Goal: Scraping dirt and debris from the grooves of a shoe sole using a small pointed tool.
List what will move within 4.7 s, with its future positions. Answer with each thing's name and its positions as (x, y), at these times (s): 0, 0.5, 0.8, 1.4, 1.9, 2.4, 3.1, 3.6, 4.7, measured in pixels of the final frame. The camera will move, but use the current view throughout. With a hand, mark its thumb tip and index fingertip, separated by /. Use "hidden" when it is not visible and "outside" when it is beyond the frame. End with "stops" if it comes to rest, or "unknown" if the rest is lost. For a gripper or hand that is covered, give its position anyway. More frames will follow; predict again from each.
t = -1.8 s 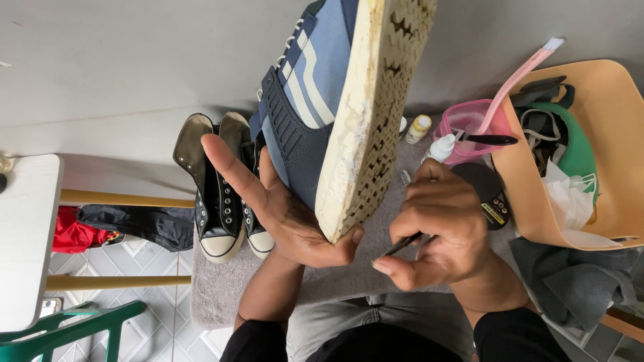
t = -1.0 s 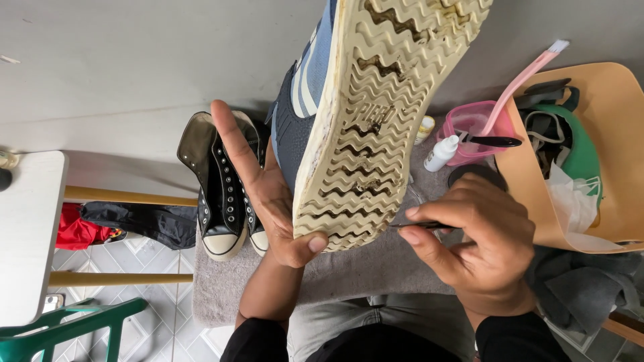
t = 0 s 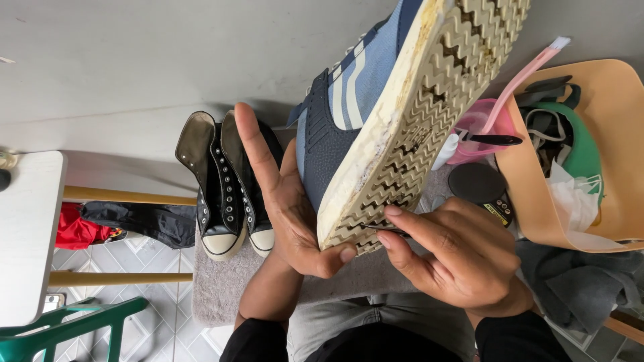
blue sneaker with cream sole: (397, 113) (413, 117) (430, 125) (413, 121) (413, 121) (419, 122) (393, 112) (389, 108) (347, 96)
black-handled thread snips: (401, 232) (405, 231) (422, 224) (420, 213) (422, 220) (419, 217) (418, 211) (418, 207) (417, 235)
left hand: (353, 240)/(233, 116) (363, 232)/(260, 103) (369, 234)/(289, 98) (366, 228)/(263, 99) (361, 228)/(262, 100) (365, 226)/(277, 95) (368, 225)/(257, 114) (369, 223)/(238, 124) (342, 248)/(184, 131)
right hand: (386, 240)/(395, 210) (391, 231)/(409, 210) (389, 224)/(417, 205) (386, 221)/(413, 194) (386, 222)/(414, 198) (386, 219)/(414, 200) (378, 227)/(411, 186) (382, 219)/(413, 190) (394, 231)/(402, 226)

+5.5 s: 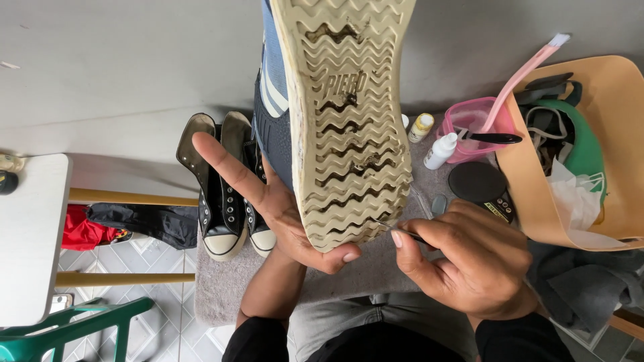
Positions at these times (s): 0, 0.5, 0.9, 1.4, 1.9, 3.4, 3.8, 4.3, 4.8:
blue sneaker with cream sole: (334, 96) (333, 91) (333, 93) (352, 106) (357, 108) (377, 112) (374, 113) (367, 110) (343, 111)
black-handled thread snips: (415, 236) (419, 229) (421, 228) (421, 232) (406, 218) (412, 219) (409, 216) (411, 221) (420, 259)
left hand: (360, 243)/(197, 167) (358, 232)/(199, 160) (234, 220)/(198, 151) (352, 249)/(199, 141) (365, 249)/(211, 146) (357, 251)/(227, 126) (369, 251)/(224, 139) (372, 253)/(219, 147) (373, 246)/(203, 186)
right hand: (397, 233)/(406, 225) (394, 221)/(404, 224) (389, 223)/(398, 220) (391, 227)/(402, 229) (396, 222)/(389, 195) (383, 224)/(398, 207) (380, 226)/(407, 203) (381, 232)/(410, 208) (398, 263)/(427, 235)

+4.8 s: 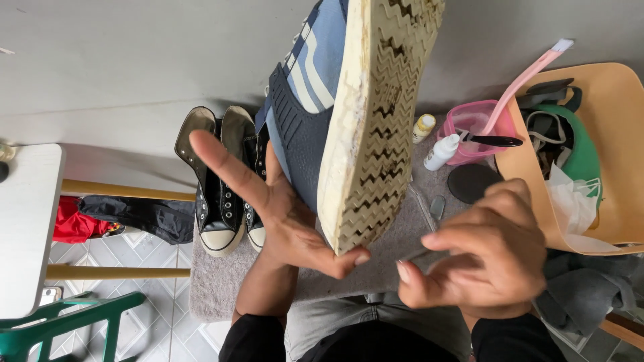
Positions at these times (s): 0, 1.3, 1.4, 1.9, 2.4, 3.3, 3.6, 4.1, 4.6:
blue sneaker with cream sole: (352, 106) (391, 112) (391, 111) (393, 111) (386, 108) (380, 108) (379, 108) (394, 111) (395, 113)
black-handled thread snips: (425, 256) (429, 228) (435, 226) (447, 225) (440, 206) (439, 200) (435, 198) (435, 200) (451, 214)
left hand: (376, 244)/(208, 177) (328, 261)/(207, 121) (325, 261)/(208, 119) (332, 264)/(212, 119) (326, 263)/(209, 118) (333, 265)/(210, 119) (332, 265)/(205, 122) (338, 263)/(213, 123) (338, 266)/(206, 128)
right hand: (402, 260)/(432, 233) (426, 236)/(439, 215) (430, 233)/(443, 212) (430, 220)/(441, 196) (423, 204)/(431, 184) (416, 199)/(429, 179) (418, 200)/(430, 181) (415, 205)/(429, 188) (429, 206)/(445, 194)

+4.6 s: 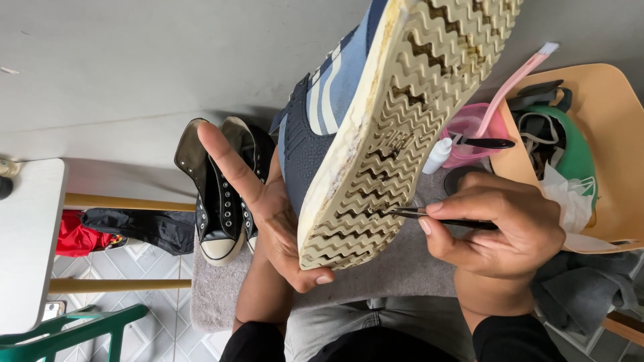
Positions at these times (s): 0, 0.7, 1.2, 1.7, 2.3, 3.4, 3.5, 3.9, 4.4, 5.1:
blue sneaker with cream sole: (384, 123) (384, 120) (372, 118) (371, 119) (378, 120) (387, 120) (388, 120) (393, 120) (400, 121) (405, 121)
black-handled thread snips: (443, 218) (418, 213) (416, 212) (423, 200) (441, 217) (419, 238) (408, 242) (400, 238) (403, 235) (401, 226)
left hand: (333, 272)/(204, 142) (333, 263)/(225, 118) (330, 261)/(221, 122) (333, 264)/(211, 135) (347, 266)/(212, 147) (335, 265)/(217, 129) (336, 266)/(219, 131) (349, 265)/(226, 138) (362, 268)/(245, 137) (356, 257)/(244, 126)
right hand: (422, 211)/(436, 198) (421, 209)/(426, 211) (411, 212)/(433, 214) (409, 194)/(430, 189) (400, 210)/(412, 183) (408, 239)/(399, 210) (397, 243)/(398, 212) (394, 243)/(390, 210) (399, 234)/(390, 207) (395, 228)/(388, 203)

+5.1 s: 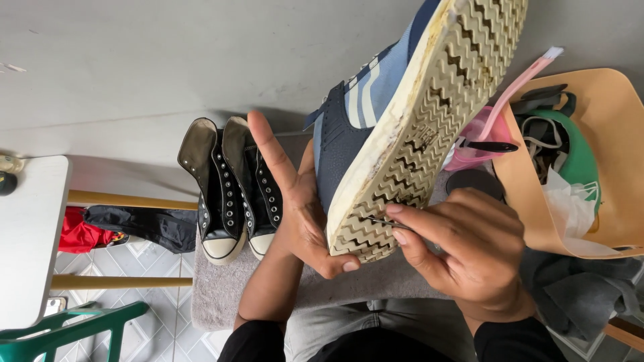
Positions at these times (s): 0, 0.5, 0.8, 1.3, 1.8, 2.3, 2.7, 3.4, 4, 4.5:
blue sneaker with cream sole: (410, 123) (403, 121) (423, 127) (422, 125) (404, 116) (393, 111) (381, 112) (372, 107) (356, 111) (339, 99)
black-handled thread snips: (404, 227) (419, 216) (419, 213) (434, 231) (432, 274) (419, 275) (416, 272) (413, 262) (426, 271) (434, 257)
left hand: (359, 258)/(249, 125) (369, 253)/(262, 120) (368, 255)/(271, 113) (335, 260)/(251, 110) (346, 254)/(249, 112) (357, 253)/(244, 119) (359, 261)/(231, 134) (363, 256)/(230, 139) (382, 259)/(211, 200) (384, 229)/(278, 192)
right hand: (398, 229)/(392, 204) (412, 214)/(408, 206) (403, 210)/(407, 208) (433, 249)/(451, 210) (428, 294)/(433, 277) (393, 276)/(399, 258) (391, 266)/(403, 263) (393, 255)/(406, 252) (404, 272)/(418, 262) (408, 245)/(415, 238)

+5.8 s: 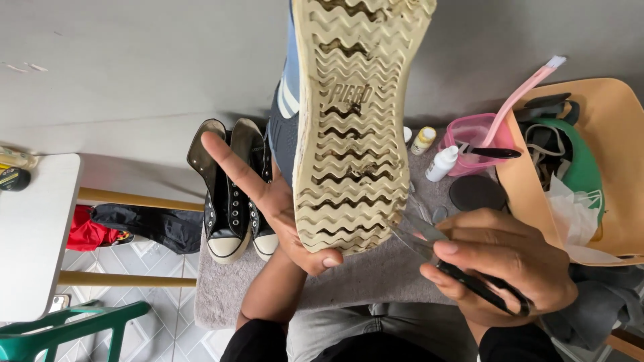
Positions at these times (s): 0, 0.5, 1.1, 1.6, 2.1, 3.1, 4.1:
blue sneaker with cream sole: (345, 106) (358, 108) (370, 113) (354, 112) (366, 112) (348, 111) (353, 106)
black-handled thread snips: (458, 266) (448, 254) (442, 256) (435, 268) (431, 256) (438, 261) (425, 258)
left hand: (333, 252)/(207, 143) (330, 253)/(219, 133) (336, 252)/(226, 132) (339, 255)/(213, 145) (340, 255)/(228, 129) (335, 255)/(206, 143) (345, 253)/(224, 142)
right hand: (423, 271)/(441, 244) (417, 248)/(429, 232) (414, 252)/(433, 242) (405, 259)/(409, 248) (412, 272)/(410, 256) (416, 266)/(414, 255) (403, 260)/(406, 260)

